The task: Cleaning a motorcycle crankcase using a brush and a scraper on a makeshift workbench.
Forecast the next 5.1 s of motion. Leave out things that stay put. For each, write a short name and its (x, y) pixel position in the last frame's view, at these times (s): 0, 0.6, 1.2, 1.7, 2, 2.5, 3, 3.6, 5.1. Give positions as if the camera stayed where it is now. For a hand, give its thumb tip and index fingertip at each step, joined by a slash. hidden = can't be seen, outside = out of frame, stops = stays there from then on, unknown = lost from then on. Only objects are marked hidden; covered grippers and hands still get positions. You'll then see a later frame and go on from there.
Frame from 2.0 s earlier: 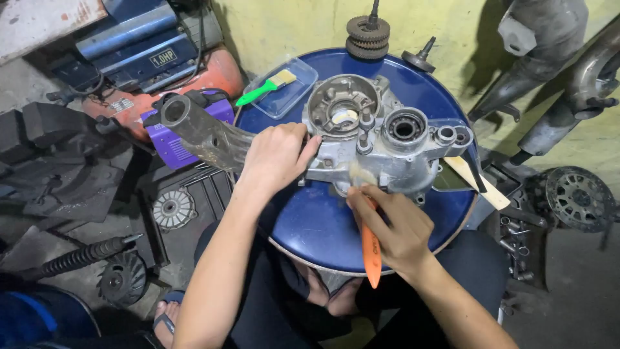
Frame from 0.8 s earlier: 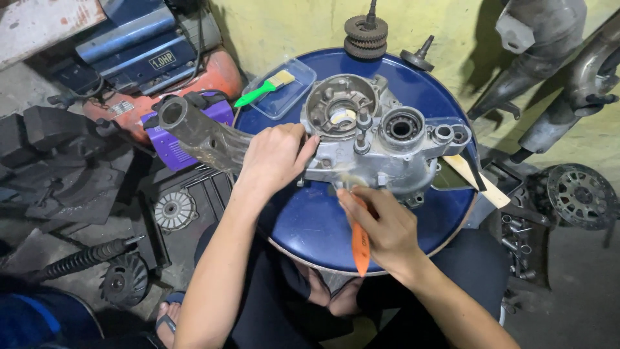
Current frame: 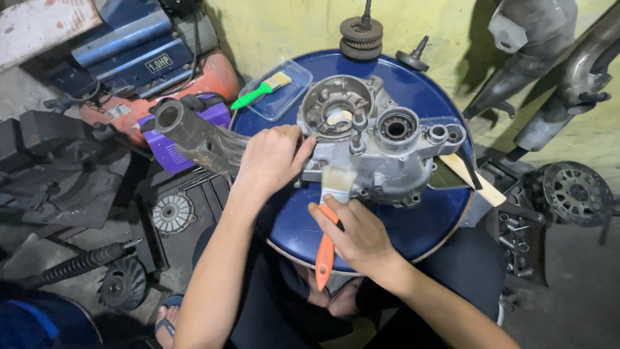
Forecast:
orange-handled paintbrush: (329, 229) (365, 225) (330, 227) (334, 232) (357, 226) (358, 226) (333, 223) (344, 228) (345, 226)
right hand: (336, 219)/(314, 207) (356, 211)/(343, 199) (337, 221)/(318, 207) (336, 221)/(317, 210) (352, 216)/(338, 199) (358, 216)/(332, 202) (339, 217)/(321, 203) (347, 217)/(327, 201) (342, 214)/(332, 203)

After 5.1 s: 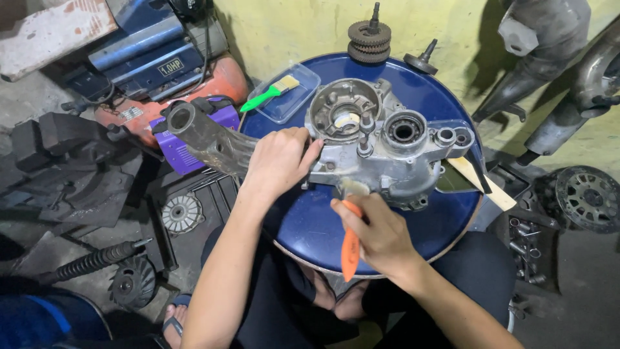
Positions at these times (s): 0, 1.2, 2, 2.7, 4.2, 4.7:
orange-handled paintbrush: (352, 228) (336, 230) (354, 228) (334, 235) (337, 233) (352, 233)
right hand: (348, 216)/(338, 205) (340, 226)/(328, 211) (361, 218)/(332, 203) (332, 230)/(322, 215) (337, 227)/(327, 214) (355, 222)/(335, 207)

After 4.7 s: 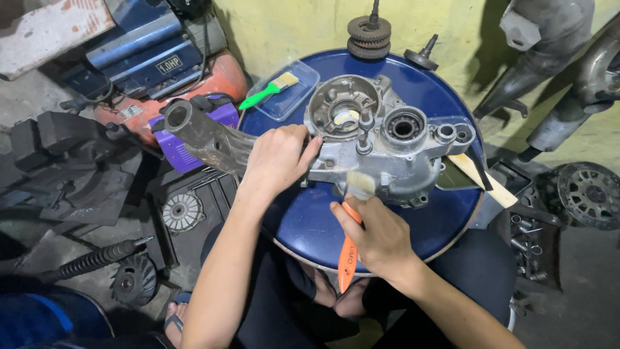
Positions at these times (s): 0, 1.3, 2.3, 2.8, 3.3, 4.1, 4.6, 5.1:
right hand: (354, 219)/(334, 204) (347, 217)/(336, 204) (343, 220)/(332, 208) (336, 231)/(327, 218) (358, 219)/(335, 204) (343, 218)/(332, 207) (336, 228)/(329, 215) (357, 221)/(334, 205)

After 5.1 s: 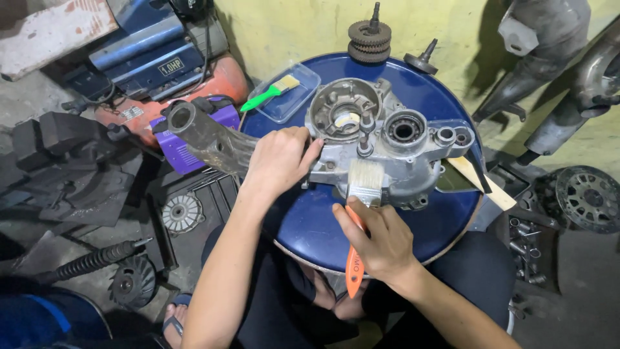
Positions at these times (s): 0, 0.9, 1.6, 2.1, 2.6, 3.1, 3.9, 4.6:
orange-handled paintbrush: (358, 229) (342, 237) (359, 229) (350, 228) (343, 238) (358, 230) (348, 231) (342, 227)
right hand: (358, 223)/(335, 207) (337, 235)/(329, 220) (357, 223)/(336, 208) (351, 222)/(338, 211) (336, 234)/(330, 226) (348, 225)/(336, 209) (349, 223)/(340, 215) (350, 222)/(335, 200)

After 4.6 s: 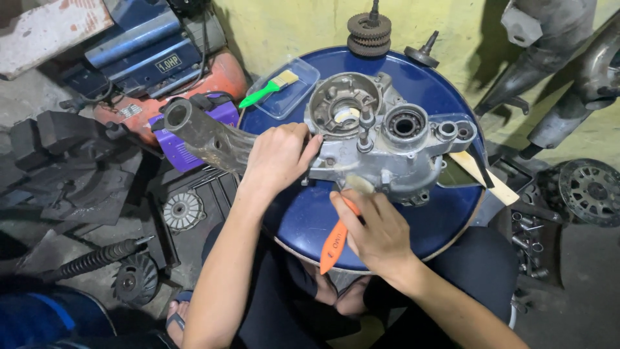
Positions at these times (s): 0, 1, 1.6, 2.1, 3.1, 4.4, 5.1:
orange-handled paintbrush: (342, 224) (338, 226) (347, 226) (361, 225) (337, 235) (337, 226) (459, 182)
right hand: (350, 219)/(335, 197) (346, 224)/(331, 202) (352, 221)/(336, 199) (363, 220)/(342, 200) (340, 228)/(324, 214) (345, 223)/(332, 205) (423, 178)/(429, 172)

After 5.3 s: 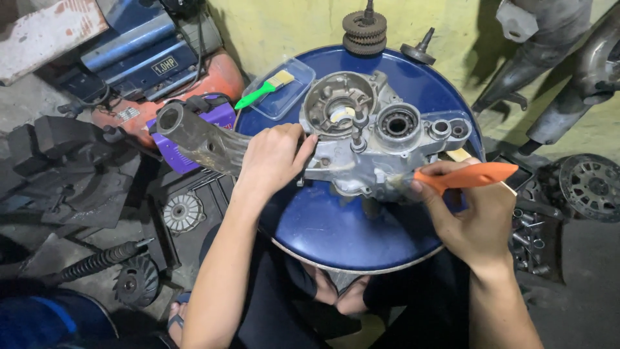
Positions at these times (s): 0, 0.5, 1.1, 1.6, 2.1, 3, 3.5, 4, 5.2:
orange-handled paintbrush: (451, 179) (465, 192) (460, 184) (460, 189) (465, 199) (458, 190) (467, 193) (470, 199) (427, 247)
right hand: (416, 180)/(422, 176) (415, 181)/(429, 171) (416, 181)/(426, 171) (421, 189)/(430, 179) (418, 186)/(435, 174) (420, 190)/(427, 180) (426, 185)/(434, 177) (430, 202)/(441, 187) (411, 229)/(413, 216)

